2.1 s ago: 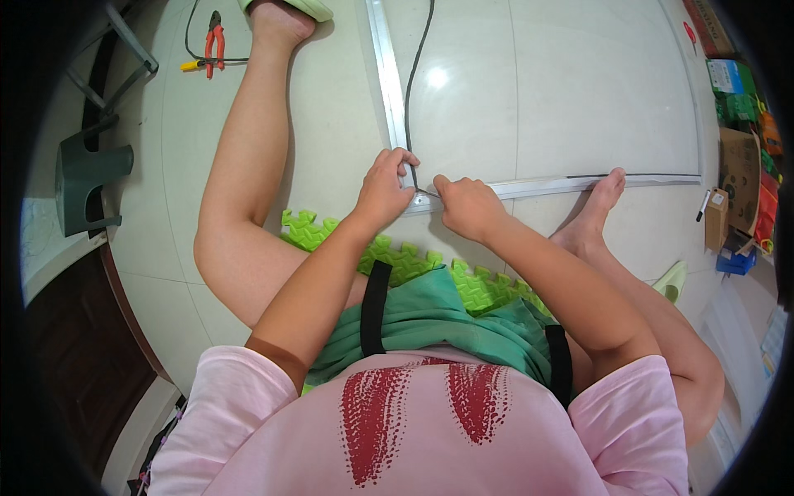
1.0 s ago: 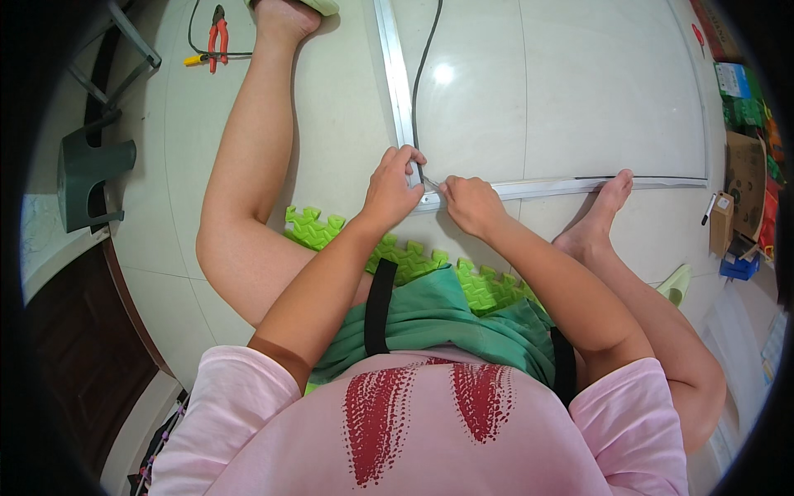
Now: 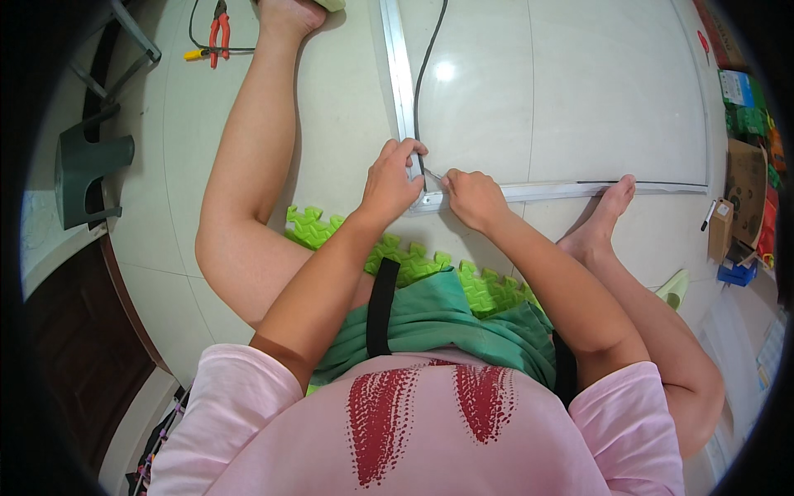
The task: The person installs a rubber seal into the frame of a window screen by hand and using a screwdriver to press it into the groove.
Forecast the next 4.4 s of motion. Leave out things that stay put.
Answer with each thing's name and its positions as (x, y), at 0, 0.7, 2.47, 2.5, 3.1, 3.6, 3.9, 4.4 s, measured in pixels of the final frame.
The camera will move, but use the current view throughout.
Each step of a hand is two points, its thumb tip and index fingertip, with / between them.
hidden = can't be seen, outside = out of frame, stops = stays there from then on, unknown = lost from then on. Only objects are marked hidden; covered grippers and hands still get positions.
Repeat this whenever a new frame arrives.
black rubber seal strip: (422, 74) (426, 72) (421, 71) (420, 72) (420, 67) (419, 63) (419, 58) (420, 55)
small metal screwdriver: (442, 179) (438, 174) (438, 166) (437, 166) (438, 156) (433, 154) (436, 154) (430, 149)
left hand: (419, 178)/(423, 153) (419, 175)/(425, 144) (421, 171)/(424, 133) (420, 171)/(423, 133) unknown
right hand: (445, 182)/(454, 188) (447, 187)/(450, 187) (439, 169)/(445, 178) (440, 169)/(445, 178) (441, 159)/(451, 167) (441, 164)/(446, 167) (438, 158)/(448, 166) (434, 155)/(441, 163)

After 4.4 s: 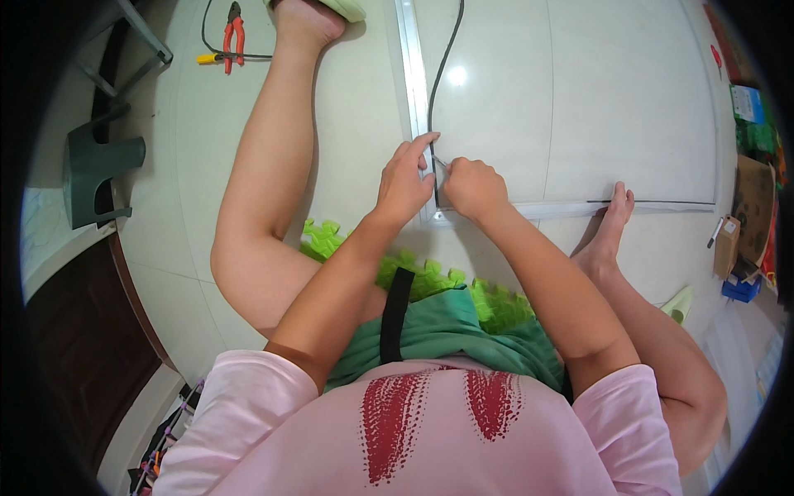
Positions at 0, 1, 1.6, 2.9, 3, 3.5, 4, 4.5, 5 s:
black rubber seal strip: (440, 71) (441, 56) (438, 57) (440, 43) (443, 45) (453, 48) (458, 56) stops
small metal screwdriver: (447, 166) (446, 156) (444, 150) (442, 140) (442, 139) (454, 153) stops
left hand: (428, 177)/(436, 137) (427, 164)/(431, 123) (427, 166)/(430, 124) (427, 159)/(427, 113) (427, 159)/(427, 114) (439, 170)/(438, 127) (444, 176)/(444, 135) (442, 165)/(445, 121) (442, 166)/(444, 120)
right hand: (451, 173)/(458, 180) (450, 164)/(458, 169) (445, 153)/(451, 163) (443, 140)/(450, 153) (442, 140)/(448, 151) (456, 154)/(463, 167) (462, 157)/(467, 171) stops

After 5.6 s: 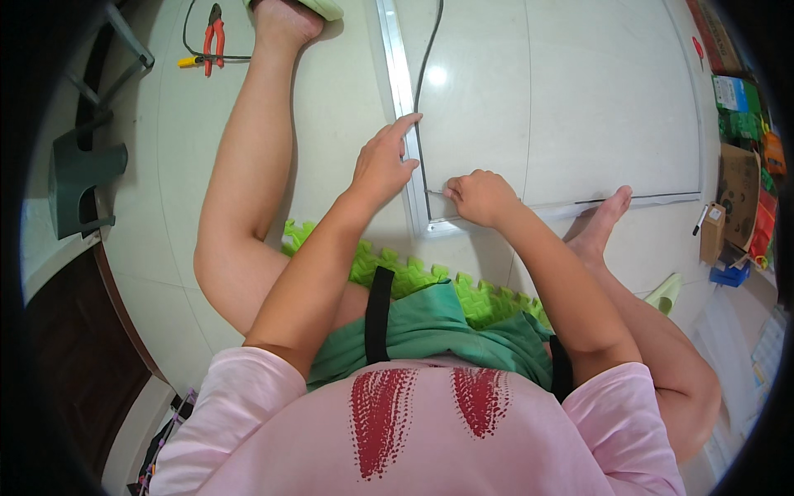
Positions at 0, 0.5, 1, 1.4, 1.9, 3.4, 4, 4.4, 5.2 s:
black rubber seal strip: (426, 60) (426, 68) (425, 70) (426, 67) (433, 49) (429, 46) (432, 41) (429, 41) (458, 28)
small metal screwdriver: (444, 193) (448, 215) (448, 218) (445, 217) (436, 146) (435, 134) (432, 132) (434, 135) (470, 158)
left hand: (413, 168)/(417, 123) (419, 196)/(427, 142) (419, 196)/(427, 143) (419, 195)/(426, 142) (408, 123)/(401, 112) (411, 127)/(403, 121) (411, 124)/(403, 121) (402, 117)/(379, 110) (430, 142)/(425, 113)
right hand: (448, 192)/(456, 197) (455, 218)/(460, 220) (455, 221)/(463, 222) (452, 219)/(458, 217) (440, 148)/(449, 159) (438, 136)/(446, 146) (436, 136)/(443, 146) (439, 138)/(445, 151) (452, 172)/(470, 167)

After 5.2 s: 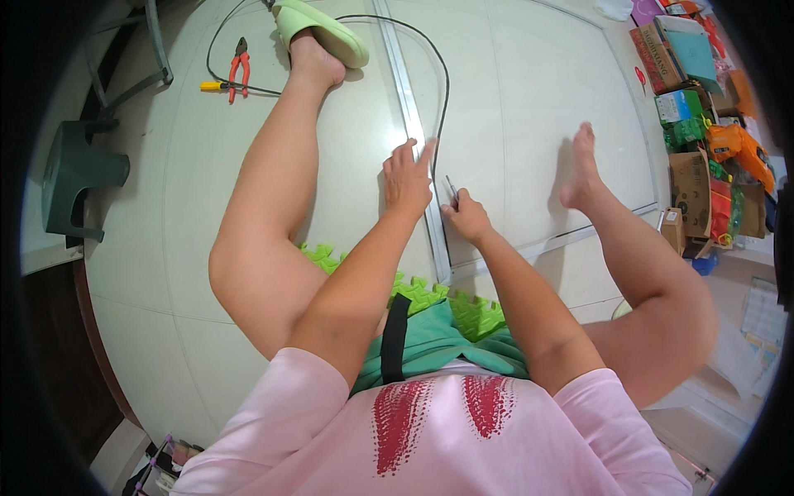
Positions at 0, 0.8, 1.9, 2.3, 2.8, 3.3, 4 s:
aluminum-framed window screen: (527, 124) (527, 124) (527, 124) (515, 124) (525, 104) (545, 107) (548, 115)
black rubber seal strip: (447, 87) (422, 91) (434, 89) (434, 84) (431, 62) (447, 59) (452, 132)
small metal screwdriver: (454, 196) (440, 151) (442, 156) (453, 169) (478, 226) (459, 238) (523, 264)
left hand: (423, 181)/(419, 157) (423, 178)/(421, 142) (416, 165)/(400, 140) (412, 166)/(403, 175) (416, 158)/(408, 162) (448, 172)/(437, 174) (469, 175)/(464, 189)
right hand: (440, 208)/(454, 205) (430, 163)/(435, 161) (431, 173)/(436, 174) (437, 183)/(448, 183) (464, 240)/(479, 236) (458, 259)/(470, 237) (517, 274)/(524, 266)

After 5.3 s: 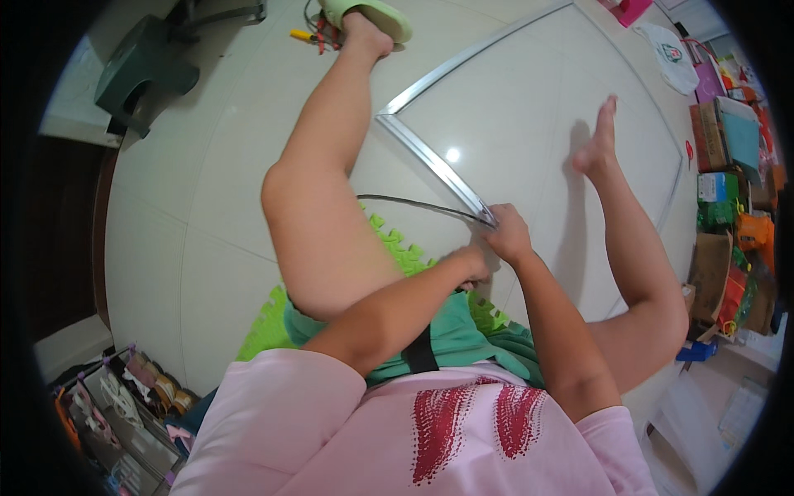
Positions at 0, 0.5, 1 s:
aluminum-framed window screen: (556, 155) (541, 145) (544, 141)
black rubber seal strip: (403, 201) (394, 184) (396, 134)
left hand: (486, 280)/(475, 279) (428, 180)/(423, 189) (404, 129)/(404, 131)
right hand: (487, 232)/(485, 211) (457, 215)/(463, 207) (445, 179)/(450, 178)

